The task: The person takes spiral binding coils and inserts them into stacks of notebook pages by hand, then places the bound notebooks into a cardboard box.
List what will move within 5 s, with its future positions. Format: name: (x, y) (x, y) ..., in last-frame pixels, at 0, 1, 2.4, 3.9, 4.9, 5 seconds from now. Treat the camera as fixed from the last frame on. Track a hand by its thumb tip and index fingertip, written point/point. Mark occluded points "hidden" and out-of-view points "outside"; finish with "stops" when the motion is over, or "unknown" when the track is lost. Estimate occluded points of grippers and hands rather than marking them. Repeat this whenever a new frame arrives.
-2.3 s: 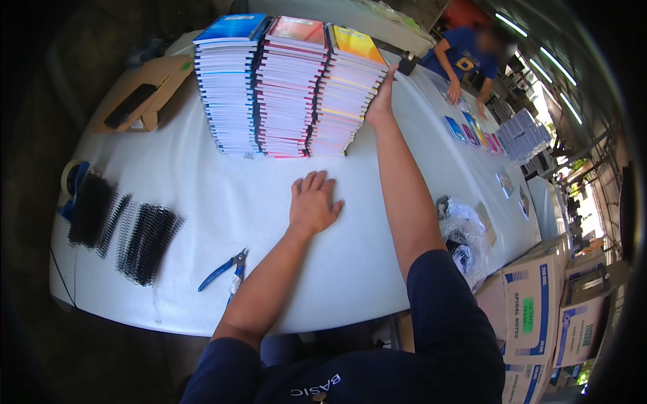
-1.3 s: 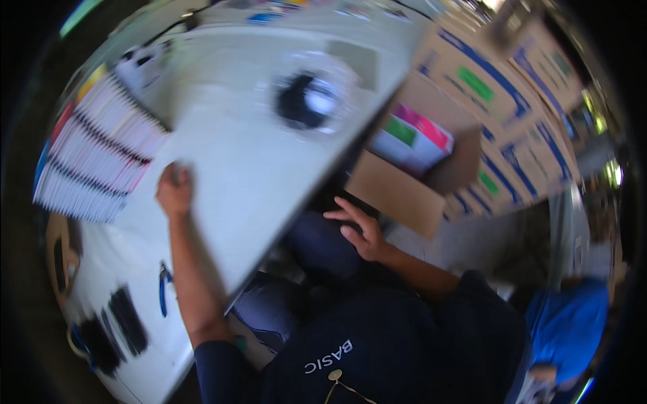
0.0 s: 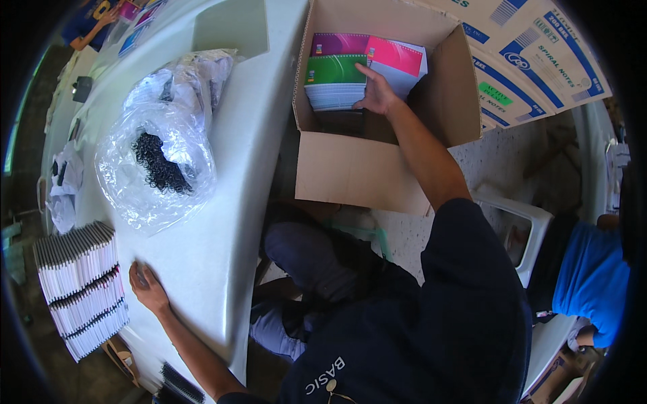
stack of green-covered notebook pages: (336, 79) (355, 84) (329, 89) (118, 314) (116, 341) (116, 341)
left hand: (144, 267)/(134, 262) (144, 269)/(135, 264) (145, 262)/(134, 258) (208, 357)/(192, 351) (193, 337)/(174, 329) (200, 335)/(180, 329)
right hand: (358, 62)/(346, 69) (375, 74)/(371, 79) (351, 79)/(340, 84) (102, 297)/(109, 285) (187, 323)/(176, 318) (193, 325)/(181, 322)

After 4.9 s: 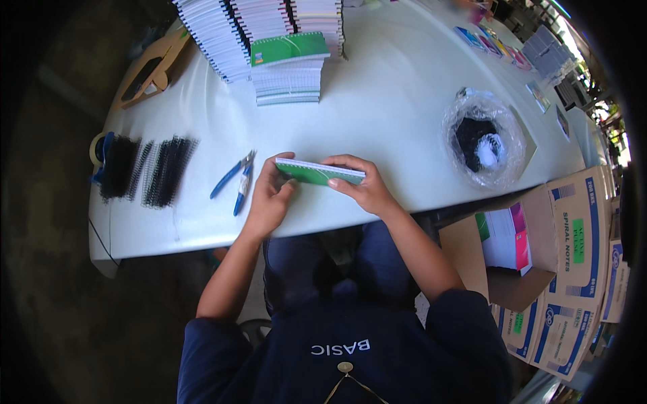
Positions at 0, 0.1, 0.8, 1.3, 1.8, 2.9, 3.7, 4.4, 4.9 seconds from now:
green notebook: (319, 173) (317, 180) (320, 178) (334, 188) (322, 183) (320, 191) (305, 222) (310, 220) (301, 227)
black spiral binding coil: hidden hidden hidden hidden (173, 167) (247, 186) (237, 194) (244, 198) (253, 211)
right hand: (333, 177)/(323, 160) (328, 183)/(318, 166) (331, 181)/(322, 167) (343, 190)/(335, 176) (333, 186)/(323, 172) (332, 196)/(321, 183) (316, 222)/(306, 212) (312, 222)/(304, 211) (309, 226)/(302, 212)

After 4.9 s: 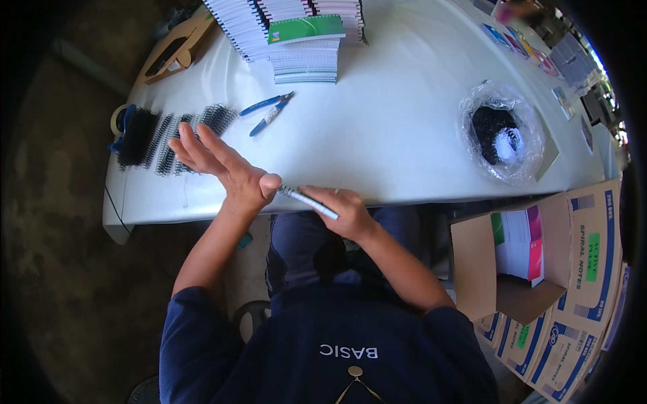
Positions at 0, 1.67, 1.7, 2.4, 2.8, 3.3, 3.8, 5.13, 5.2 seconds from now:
green notebook: (305, 201) (298, 189) (303, 192) (310, 180) (301, 180) (303, 182) (302, 177) (306, 182) (306, 182)
black spiral binding coil: (258, 180) (264, 170) (265, 169) (275, 164) (268, 173) (272, 172) (279, 169) (286, 176) (288, 175)
left hand: (317, 228)/(278, 173) (319, 244)/(300, 192) (321, 234)/(291, 177) (312, 177)/(315, 164) (307, 183)/(309, 167) (310, 181)/(312, 168) (302, 179)/(308, 164) (320, 188)/(329, 174) (321, 189)/(330, 174)
right hand: (314, 201)/(307, 185) (307, 194)/(301, 170) (306, 198)/(299, 175) (313, 182)/(311, 167) (311, 184)/(310, 171) (311, 186)/(307, 175) (312, 183)/(305, 176) (313, 189)/(309, 175) (313, 189)/(310, 176)

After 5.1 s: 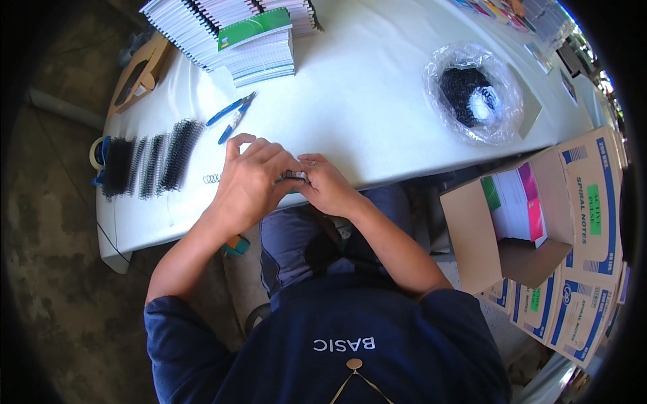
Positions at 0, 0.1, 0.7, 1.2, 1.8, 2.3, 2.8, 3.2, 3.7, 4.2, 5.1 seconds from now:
green notebook: (280, 179) (280, 179) (323, 122) (326, 124) stops
green notebook: hidden hidden (254, 23) (338, 139) (301, 161) (301, 157) (299, 160) (293, 182) (288, 196) (284, 202) (303, 177)
black spiral binding coil: (255, 177) (257, 176) (316, 142) (318, 141) stops
black spiral binding coil: hidden hidden hidden hidden (171, 146) (231, 167) (226, 150) (228, 165) (245, 178) (236, 183) (263, 166)
left hand: (293, 183)/(298, 167) (294, 183)/(299, 167) (284, 76)/(280, 38) (279, 149)/(279, 128) (181, 143)/(171, 148) (249, 155)/(249, 172) (256, 162)/(254, 143) (296, 230)/(274, 181) (300, 228)/(266, 180) (304, 229)/(260, 171) (312, 188)/(313, 163)
right hand: (290, 184)/(283, 171) (289, 184)/(284, 172) (367, 137)/(328, 131) (352, 132)/(337, 123) (320, 165)/(305, 152) (318, 161)/(306, 147) (315, 166)/(303, 151) (308, 183)/(295, 166) (302, 196)/(282, 182) (301, 202)/(284, 175) (300, 183)/(306, 136)

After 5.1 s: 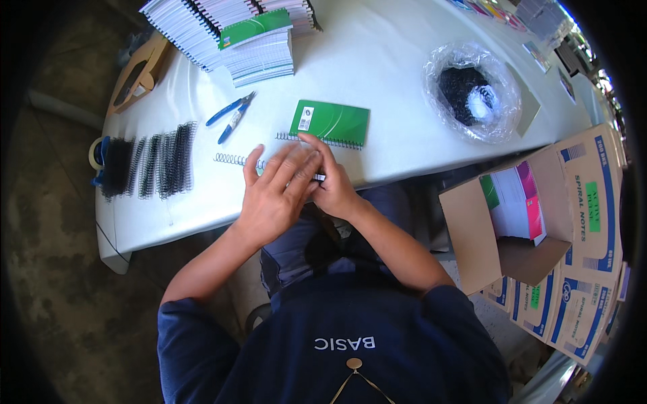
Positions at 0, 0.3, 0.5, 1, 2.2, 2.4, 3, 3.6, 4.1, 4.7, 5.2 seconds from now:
green notebook: (301, 175) (299, 175) (295, 184) (298, 177) (307, 111) (333, 114) (331, 106) stops
green notebook: hidden hidden hidden hidden (255, 24) (255, 24) (255, 21) (301, 159) stops
black spiral binding coil: (261, 165) (258, 170) (262, 178) (270, 173) (311, 78) (342, 96) (339, 88) stops
black spiral binding coil: hidden hidden hidden hidden hidden hidden hidden (174, 150) (184, 135) (238, 150) (233, 158)
left hand: (310, 185)/(311, 161) (307, 185)/(309, 171) (307, 188)/(307, 174) (313, 175)/(310, 168) (307, 127)/(297, 107) (328, 143)/(314, 114) (257, 47)/(249, 28) (179, 136)/(169, 140) (189, 131)/(187, 132) (254, 145)/(249, 154) (251, 143)/(249, 161)
right hand: (298, 181)/(303, 134) (298, 180)/(296, 132) (298, 182)/(292, 138) (297, 183)/(289, 139) (336, 123)/(358, 92) (351, 139)/(379, 111) (360, 130)/(370, 108) (324, 163)/(311, 149) (321, 157)/(308, 142) stops

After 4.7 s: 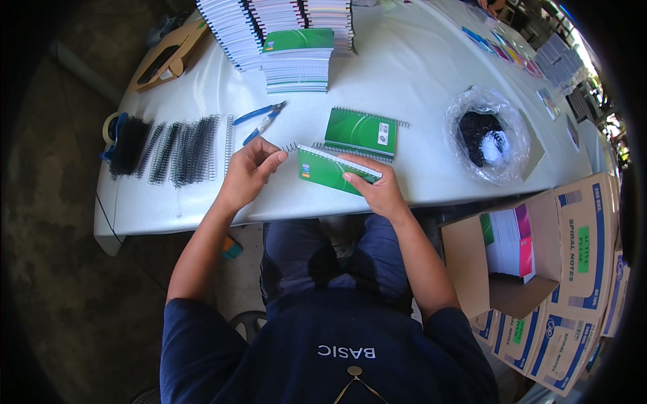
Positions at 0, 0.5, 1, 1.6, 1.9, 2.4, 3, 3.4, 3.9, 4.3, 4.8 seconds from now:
green notebook: (337, 170) (336, 173) (335, 178) (322, 197) (328, 212) (328, 209) (327, 207) (315, 195) (322, 191) (309, 180) (317, 182)
black spiral binding coil: (267, 156) (262, 162) (267, 154) (255, 163) (279, 186) (278, 176) (280, 177) (268, 185) (279, 172) (292, 169) (293, 174)
left hand: (284, 154)/(276, 162) (284, 151)/(275, 168) (292, 171)/(295, 147) (316, 253)/(304, 200) (317, 246)/(288, 186) (325, 241)/(293, 177) (334, 238)/(303, 179) (320, 174)/(302, 179) (330, 162)/(318, 151) (330, 245)/(318, 195) (327, 192)/(335, 176)
right hand: (346, 177)/(339, 158) (344, 179)/(337, 162) (343, 184)/(335, 167) (329, 203)/(321, 184) (328, 209)/(317, 192) (319, 211)/(317, 183) (312, 214)/(320, 171) (306, 202)/(306, 177) (324, 187)/(308, 185) (319, 187)/(308, 169) (319, 189)/(315, 180)

